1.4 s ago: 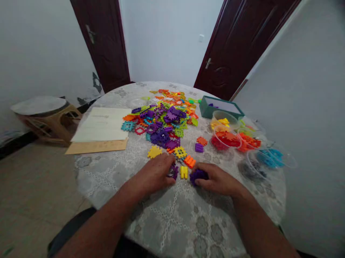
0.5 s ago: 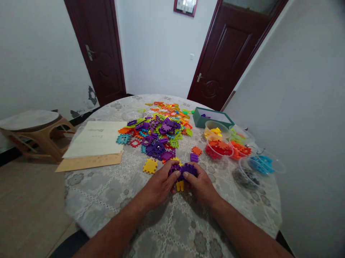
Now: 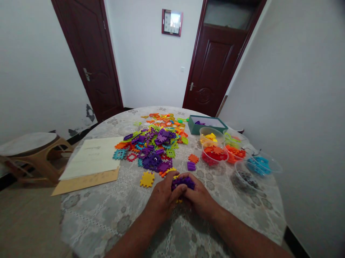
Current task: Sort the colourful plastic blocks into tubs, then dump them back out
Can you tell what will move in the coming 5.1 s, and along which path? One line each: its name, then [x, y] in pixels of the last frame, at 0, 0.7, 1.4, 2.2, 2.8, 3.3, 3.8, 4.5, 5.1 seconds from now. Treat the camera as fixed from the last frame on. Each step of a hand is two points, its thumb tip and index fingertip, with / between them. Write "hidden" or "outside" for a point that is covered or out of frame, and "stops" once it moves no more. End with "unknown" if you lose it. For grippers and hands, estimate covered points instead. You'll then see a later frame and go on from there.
bunch of purple gear tiles: [183, 183] [206, 122] [197, 120] hidden hidden hidden hidden hidden hidden
purple ridged block: [191, 166] [191, 166] [191, 166] [191, 166] [191, 175] [198, 122] hidden hidden hidden
yellow lattice tile: [173, 174] [173, 174] [173, 174] [173, 174] [175, 178] [172, 167] [170, 163] [205, 148] hidden
teal gear tile: hidden hidden hidden hidden hidden [173, 176] [173, 176] [173, 176] [167, 170]
left hand: [183, 185]/[180, 175] [172, 168]/[172, 169] [165, 165]/[167, 166] [161, 165]/[163, 163] [169, 183]/[176, 177] [168, 171]/[171, 172] [167, 166]/[169, 167] [169, 182]/[174, 181] [163, 165]/[167, 162]
right hand: [178, 187]/[179, 181] [204, 126]/[207, 123] [197, 115]/[201, 112] [194, 171]/[188, 162] [192, 179]/[190, 175] [205, 124]/[206, 115] [176, 168]/[172, 164] [211, 150]/[211, 147] [192, 163]/[188, 159]

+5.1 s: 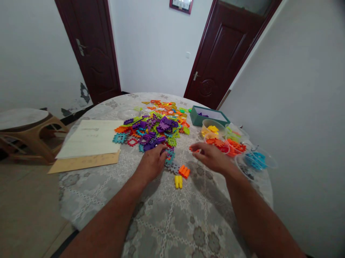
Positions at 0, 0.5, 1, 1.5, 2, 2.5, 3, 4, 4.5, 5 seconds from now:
orange ridged block: [184, 171] [186, 169] [185, 161] [177, 162] [168, 153] [168, 155] [168, 153] [170, 155] [179, 164] [238, 143]
yellow ridged block: [178, 182] [178, 182] [178, 182] [178, 182] [179, 181] [185, 162] [207, 143] hidden hidden hidden
teal gear tile: [170, 158] [170, 168] [170, 173] stops
left hand: [166, 153]/[169, 150] [167, 160]/[171, 160] [167, 168]/[171, 170] [179, 167]/[178, 162] [169, 154]/[168, 155] [171, 157]/[170, 156] [172, 155]/[169, 155] [174, 155]/[173, 157] [180, 167]/[181, 162] [153, 144]/[153, 143]
right hand: [195, 153]/[191, 149] [185, 172]/[186, 169] [186, 162]/[184, 157] [178, 167]/[178, 161] [177, 190]/[181, 180] [188, 169]/[182, 161] [207, 148]/[204, 140] [224, 127]/[224, 119] [184, 168]/[181, 167] [242, 143]/[241, 142]

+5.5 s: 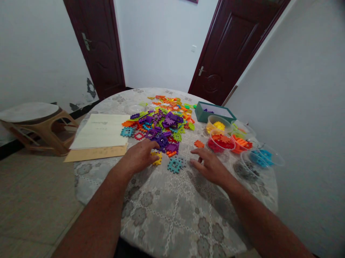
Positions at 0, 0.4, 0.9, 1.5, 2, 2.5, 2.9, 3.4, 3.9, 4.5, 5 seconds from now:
teal gear tile: [175, 166] [176, 169] [165, 160] [166, 159] [164, 153] [162, 152] [160, 147] [158, 145] [148, 150] [146, 151] [146, 155]
grey gear tile: [182, 163] [182, 163] [180, 161] [195, 161] [260, 158] hidden hidden hidden hidden hidden hidden
grey notched tile: hidden hidden hidden [182, 164] [182, 164] [182, 164] [186, 168] [260, 155] hidden hidden hidden
yellow square tile: [157, 158] [157, 158] [157, 158] [157, 158] [157, 158] [157, 158] [157, 158] [157, 158] [157, 158] [161, 158] [173, 148]
left hand: [157, 156]/[159, 149] [162, 165]/[167, 158] [163, 161]/[163, 163] [164, 158]/[168, 154] [164, 153]/[167, 146] [161, 151]/[162, 146] [157, 148]/[158, 142] [154, 146]/[157, 139] [145, 146]/[148, 143] [142, 149]/[146, 147] [143, 154]/[151, 149]
right hand: [194, 160]/[191, 153] [181, 173]/[180, 167] [181, 168]/[181, 154] [194, 165]/[191, 155] [261, 162]/[263, 155] [189, 173]/[186, 164] [189, 171]/[186, 166] [264, 160]/[263, 155] [166, 168]/[162, 160] [165, 165]/[165, 155] [182, 148]/[174, 153]

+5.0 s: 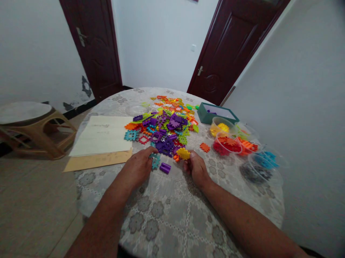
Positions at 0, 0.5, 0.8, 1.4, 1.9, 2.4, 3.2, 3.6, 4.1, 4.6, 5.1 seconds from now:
teal gear tile: [155, 161] [161, 163] [166, 165] [171, 167] [172, 160] [174, 163] [168, 161] [167, 160] [168, 154] [170, 147] [215, 151]
yellow square tile: [183, 153] [193, 137] [224, 122] hidden hidden hidden hidden hidden hidden hidden hidden
purple ridged block: [165, 168] [165, 168] [165, 168] [176, 167] [193, 154] [213, 114] hidden hidden hidden hidden hidden
purple square tile: [180, 150] [180, 150] [180, 150] [180, 150] [180, 150] [180, 150] [178, 153] [184, 154] [178, 157] [171, 160] [171, 160]
left hand: [151, 159]/[158, 153] [164, 170]/[165, 166] [168, 171]/[170, 166] [176, 172]/[177, 165] [171, 162]/[175, 153] [172, 162]/[177, 154] [165, 160]/[167, 152] [164, 159]/[166, 151] [169, 152]/[166, 147] [172, 147]/[164, 142] [169, 147]/[168, 150]
right hand: [192, 152]/[183, 158] [199, 143]/[197, 140] [226, 124]/[227, 122] [185, 165]/[180, 162] [199, 156]/[194, 153] [217, 120]/[216, 114] [181, 160]/[180, 156] [190, 154]/[188, 155] [180, 158]/[177, 153] [178, 157]/[176, 153] [221, 152]/[216, 148]

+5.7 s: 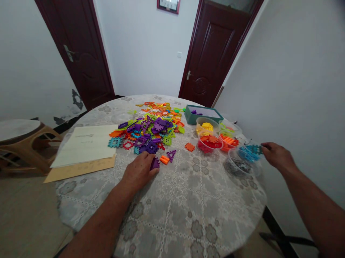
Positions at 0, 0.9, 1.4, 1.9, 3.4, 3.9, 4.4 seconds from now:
red-orange square tile: [190, 147] [187, 146] [202, 148] [214, 142] hidden hidden hidden
orange ridged block: [164, 160] [164, 160] [164, 160] [164, 160] [164, 160] [164, 160] [209, 134]
right hand: [262, 147]/[262, 148] [189, 152]/[187, 146] [208, 147]/[199, 147] [219, 144]/[216, 142] [179, 165]/[175, 159] [165, 165]/[163, 160] [211, 136]/[210, 131]

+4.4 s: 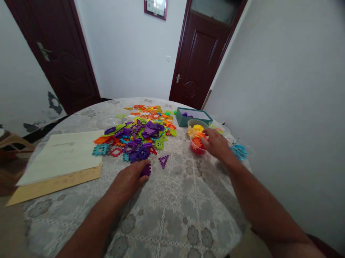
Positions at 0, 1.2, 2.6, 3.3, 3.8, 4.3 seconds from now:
heap of colourful blocks: [137, 136] [137, 136] [142, 144] [148, 146] [149, 145] [147, 139]
left hand: [146, 176]/[150, 162] [142, 169]/[145, 165] [115, 146]/[114, 140] [134, 156]/[132, 146] [140, 160]/[139, 147] [159, 168]/[158, 154]
right hand: [204, 138]/[202, 133] [162, 168]/[156, 158] [158, 166]/[158, 160] [174, 148]/[172, 143] [180, 149]/[180, 144] [167, 160]/[167, 157]

